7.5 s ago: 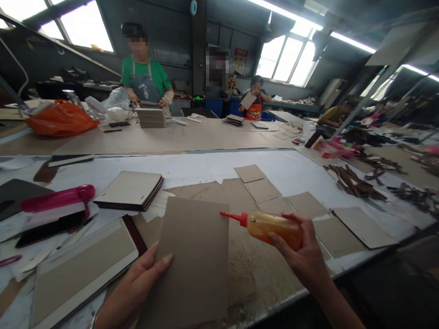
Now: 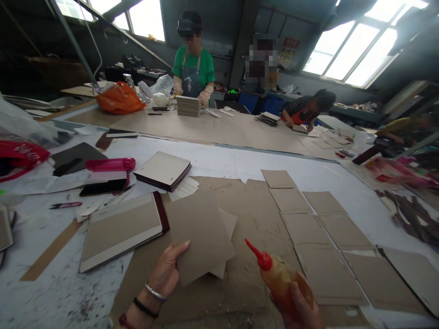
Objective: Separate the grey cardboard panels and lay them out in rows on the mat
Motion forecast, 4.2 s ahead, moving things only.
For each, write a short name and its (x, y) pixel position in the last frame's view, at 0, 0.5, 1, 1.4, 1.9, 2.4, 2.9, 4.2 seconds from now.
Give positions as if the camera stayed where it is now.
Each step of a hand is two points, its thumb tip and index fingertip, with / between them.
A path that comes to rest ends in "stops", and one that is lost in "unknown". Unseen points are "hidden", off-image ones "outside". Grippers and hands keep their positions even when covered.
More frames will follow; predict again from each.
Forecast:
glue bottle with red nozzle: (283, 281) (284, 282) (284, 283) (292, 263) (302, 272) (299, 287) (308, 244) (267, 237)
grey cardboard panel: (200, 236) (202, 240) (201, 237) (210, 255) (223, 240) (225, 215) (223, 224) (232, 200)
left hand: (190, 242)/(188, 235) (205, 256)/(202, 249) (197, 241)/(196, 239) (195, 253)/(197, 240) (202, 241)/(201, 233) (205, 220)/(204, 211) (204, 222)/(204, 214) (237, 237)/(233, 225)

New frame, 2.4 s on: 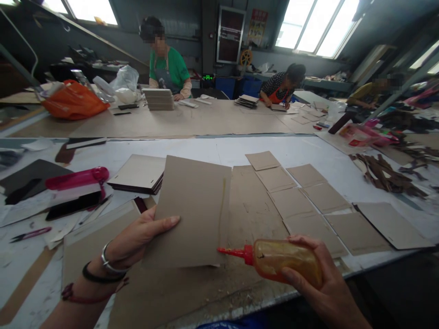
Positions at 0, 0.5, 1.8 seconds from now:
glue bottle with red nozzle: (283, 260) (288, 219) (248, 221)
grey cardboard panel: (193, 211) (194, 221) (199, 194)
left hand: (181, 219)/(183, 209) (182, 221)/(185, 212) (219, 228)/(217, 217)
right hand: (284, 266)/(292, 243) (291, 222)/(305, 210) (255, 223)/(264, 209)

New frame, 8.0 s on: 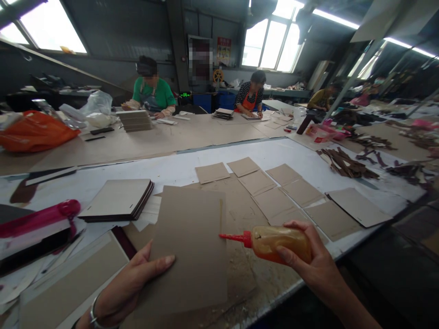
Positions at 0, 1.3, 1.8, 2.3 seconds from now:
glue bottle with red nozzle: (277, 244) (268, 245) (264, 225) (268, 245)
grey cardboard panel: (188, 247) (180, 230) (185, 236) (168, 218)
left hand: (175, 256)/(178, 237) (168, 237)/(170, 222) (170, 240)/(173, 226) (170, 233)/(167, 220)
right hand: (279, 245)/(287, 228) (270, 247)/(274, 226) (265, 229)/(274, 212) (268, 243)/(277, 231)

